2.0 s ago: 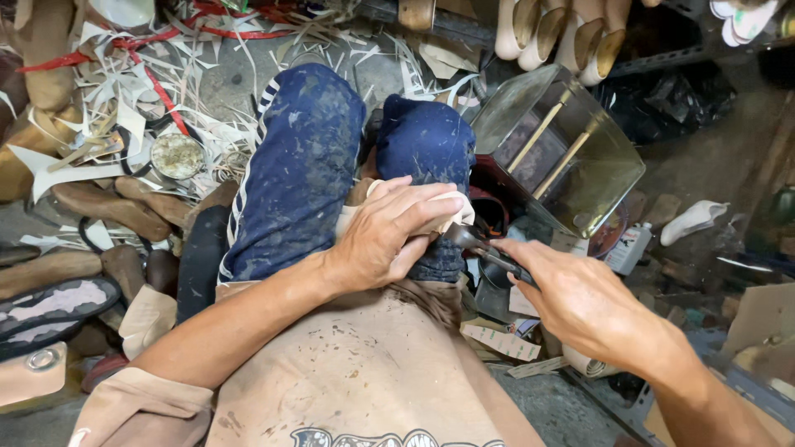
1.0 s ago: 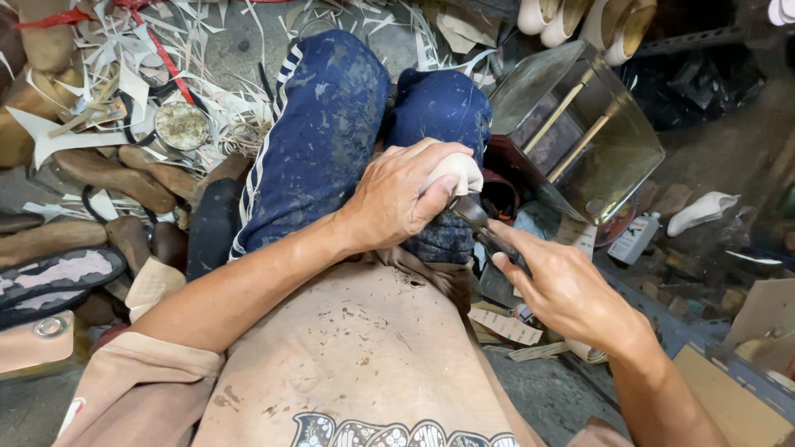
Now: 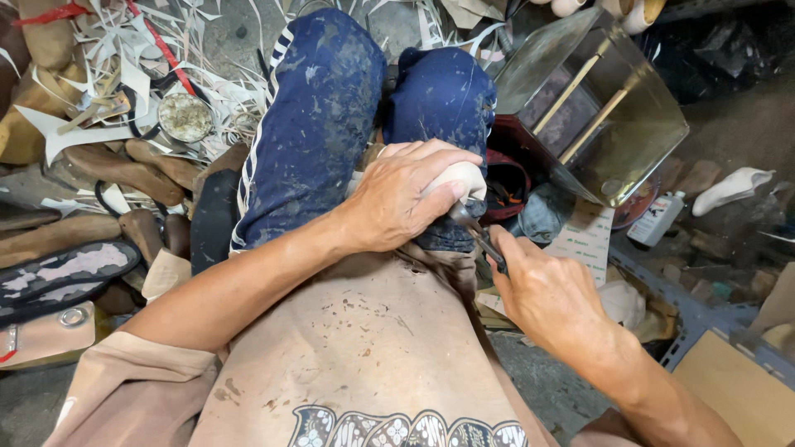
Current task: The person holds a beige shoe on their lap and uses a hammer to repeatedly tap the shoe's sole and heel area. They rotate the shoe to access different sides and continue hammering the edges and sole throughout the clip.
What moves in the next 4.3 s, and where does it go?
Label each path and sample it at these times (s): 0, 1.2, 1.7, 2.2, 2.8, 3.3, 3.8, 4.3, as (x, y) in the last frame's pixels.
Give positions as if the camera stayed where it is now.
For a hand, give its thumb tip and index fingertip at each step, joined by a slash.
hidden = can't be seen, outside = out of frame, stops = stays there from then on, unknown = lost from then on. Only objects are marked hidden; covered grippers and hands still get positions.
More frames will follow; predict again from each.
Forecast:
beige shoe on a last: (441, 183) (433, 164) (430, 157) (431, 180) (379, 154) (370, 159) (379, 168) (383, 162)
dark metal lasting pliers: (477, 233) (451, 238) (464, 198) (448, 225) (428, 249) stops
cobbler's hammer with wooden handle: hidden hidden hidden hidden outside (617, 64) (607, 171) (596, 158)
left hand: (458, 186)/(479, 167) (440, 162)/(463, 136) (434, 150)/(460, 130) (441, 193)/(465, 171) (472, 162)/(463, 138) (462, 158)/(447, 81) (464, 165)/(451, 87) (458, 165)/(445, 79)
right hand: (495, 268)/(496, 231) (474, 266)/(460, 243) (477, 225)/(458, 212) (454, 258)/(456, 269) outside (586, 80)/(595, 85) (538, 168)/(531, 158) (537, 165)/(518, 190)

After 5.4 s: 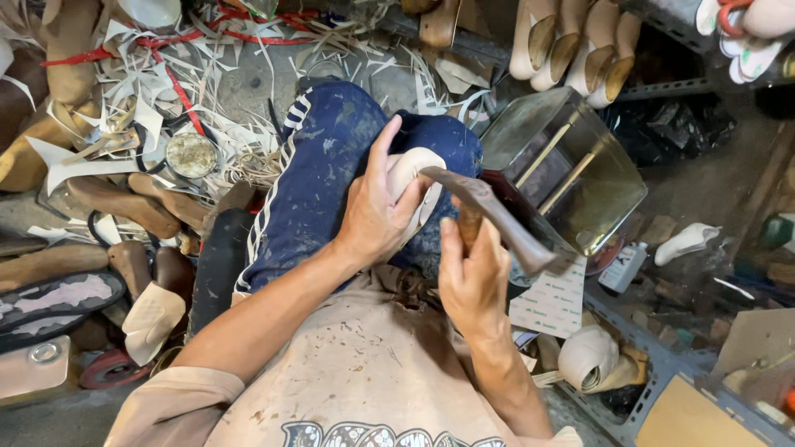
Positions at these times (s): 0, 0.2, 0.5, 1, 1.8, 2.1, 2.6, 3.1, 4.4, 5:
beige shoe on a last: (411, 184) (406, 179) (402, 196) (405, 194) (373, 213) (384, 210) (386, 208) (384, 213) (379, 218) (391, 224)
cobbler's hammer with wooden handle: (476, 217) (446, 216) (435, 212) (431, 223) (546, 247) (525, 265) (529, 257) (608, 296) (529, 263) (573, 272)
left hand: (426, 185)/(396, 117) (417, 181)/(388, 117) (416, 183)/(388, 120) (417, 180)/(390, 115) (442, 233)/(442, 173) (442, 234)/(439, 165) (448, 233)/(439, 169) (435, 236)/(434, 171) (439, 232)/(432, 166) (467, 254)/(462, 215)
right hand: (453, 224)/(462, 200) (453, 220)/(465, 199) (440, 209)/(448, 190) (438, 216)/(442, 202) (513, 240)/(501, 233) (492, 250)/(490, 252) (475, 256)/(481, 281) (535, 265)/(548, 253) (500, 227)/(492, 241) (534, 259)/(529, 241)

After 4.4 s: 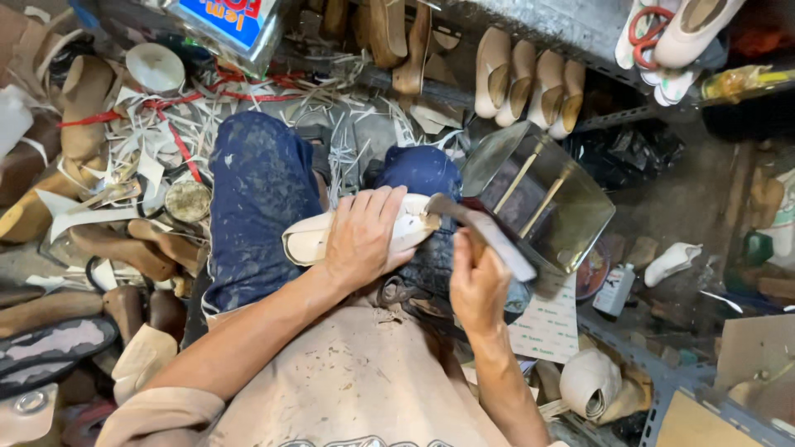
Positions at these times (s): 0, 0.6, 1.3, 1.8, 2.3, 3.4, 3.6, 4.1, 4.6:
beige shoe on a last: (360, 230) (370, 232) (368, 237) (398, 224) (382, 216) (373, 226) (371, 231) (377, 208) (375, 196)
dark metal lasting pliers: (416, 305) (416, 305) (416, 305) (416, 305) (416, 305) (433, 271) (418, 280) (462, 308) (404, 256)
cobbler's hammer with wooden handle: (477, 237) (516, 254) (498, 252) (569, 53) (546, 12) (551, 35) stops
left hand: (417, 240)/(403, 180) (441, 255)/(433, 220) (442, 250)/(434, 225) (363, 276)/(348, 223) (341, 268)/(313, 219) (367, 190)/(358, 162) (357, 197)/(363, 161) (400, 218)/(393, 174) (368, 205)/(387, 162)
right hand: (466, 226)/(462, 242) (502, 257)/(497, 242) (476, 249)/(481, 259) (562, 66)/(568, 52) (536, 39)/outside (419, 297)/(403, 280) (411, 307)/(401, 283) (465, 292)/(433, 291) (408, 276)/(390, 265)

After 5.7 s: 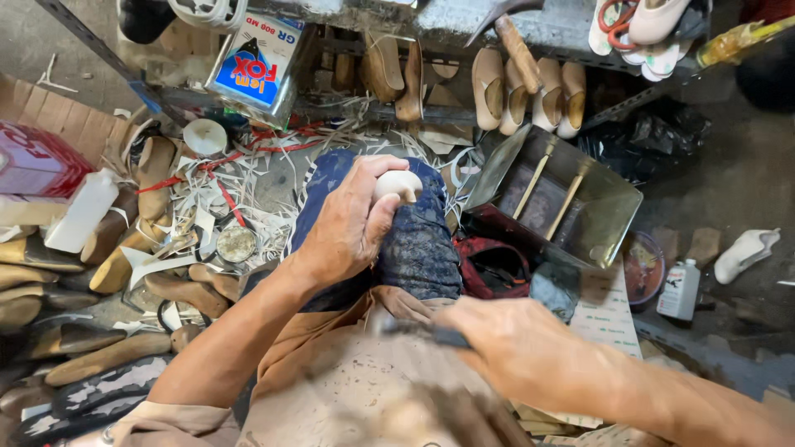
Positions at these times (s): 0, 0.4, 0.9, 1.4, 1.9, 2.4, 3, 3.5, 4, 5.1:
beige shoe on a last: (397, 189) (391, 195) (399, 199) (376, 221) (369, 246) (342, 190) (369, 192) (360, 199) (354, 195) (368, 194)
dark metal lasting pliers: (422, 330) (440, 230) (461, 249) (454, 294) (460, 295) (414, 270) (437, 242) (435, 271) (420, 241) (423, 249)
left hand: (393, 200)/(403, 171) (391, 206)/(401, 171) (414, 223)/(423, 195) (382, 254)/(387, 205) (394, 306)/(357, 228) (347, 218)/(351, 159) (368, 219)/(387, 187) (366, 229)/(384, 196) (354, 208)/(368, 181) (377, 219)/(387, 191)
right hand: (450, 349)/(440, 327) (457, 254)/(439, 244) (518, 266)/(498, 257) (458, 323)/(454, 320) (455, 308)/(457, 320) (421, 292)/(399, 267) (459, 271)/(449, 233) (474, 297)/(458, 256) (431, 258)/(428, 234) (439, 268)/(430, 237)

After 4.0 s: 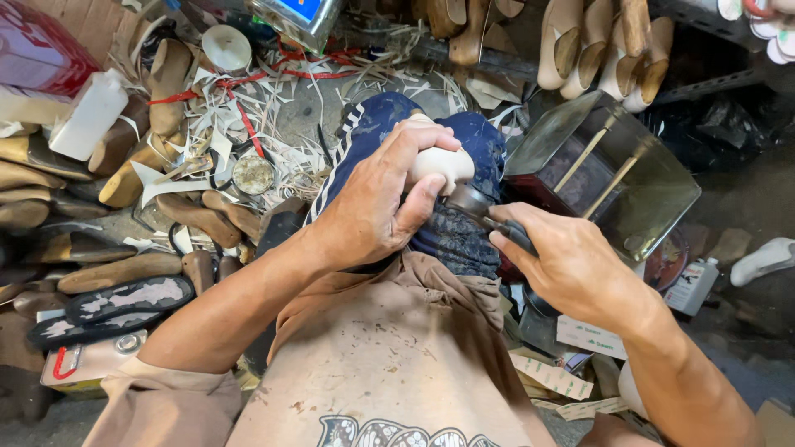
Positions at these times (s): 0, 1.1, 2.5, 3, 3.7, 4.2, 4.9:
beige shoe on a last: (435, 158) (450, 158) (445, 144) (437, 145) (420, 169) (398, 175) (401, 180)
dark metal lasting pliers: (487, 217) (485, 224) (466, 213) (450, 222) (474, 289) stops
cobbler's hammer with wooden handle: (635, 22) (635, 22) (635, 22) (635, 22) (635, 22) outside (394, 11)
left hand: (435, 175)/(453, 142) (455, 190)/(473, 158) (447, 166)/(456, 133) (433, 173)/(440, 136) (428, 160)/(416, 86) (404, 168)/(395, 119) (408, 188)/(398, 130)
right hand: (496, 238)/(494, 208) (497, 247)/(495, 212) (479, 220)/(480, 203) (463, 235)/(460, 209) (551, 170)/(547, 148) outside (461, 137)/(473, 154)

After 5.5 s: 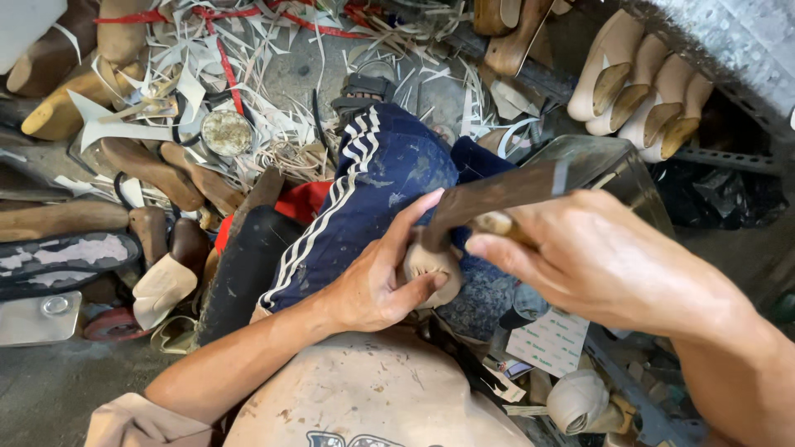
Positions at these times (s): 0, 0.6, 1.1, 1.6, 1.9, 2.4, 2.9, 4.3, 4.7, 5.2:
beige shoe on a last: (432, 268) (422, 266) (421, 265) (425, 270) (421, 274) (414, 286) (433, 260) (438, 259) (434, 258) (424, 250)
cobbler's hammer with wooden handle: (497, 209) (498, 242) (529, 266) (541, 281) (540, 288) (552, 352) (501, 433) outside outside outside
left hand: (441, 274)/(437, 192) (429, 277)/(432, 195) (431, 277)/(434, 196) (429, 280)/(437, 199) (427, 279)/(434, 199) (425, 282)/(421, 193) (426, 248)/(410, 183) (438, 259)/(427, 189) (434, 257)/(426, 188) (432, 256)/(428, 192)
right hand: (481, 247)/(540, 271) (494, 257)/(546, 288) (516, 264)/(540, 291) (508, 265)/(536, 287) (500, 267)/(528, 290) (510, 297)/(502, 308) (476, 306)/(462, 296) (513, 332)/(493, 328) (519, 309)/(482, 310) (467, 274)/(469, 289)

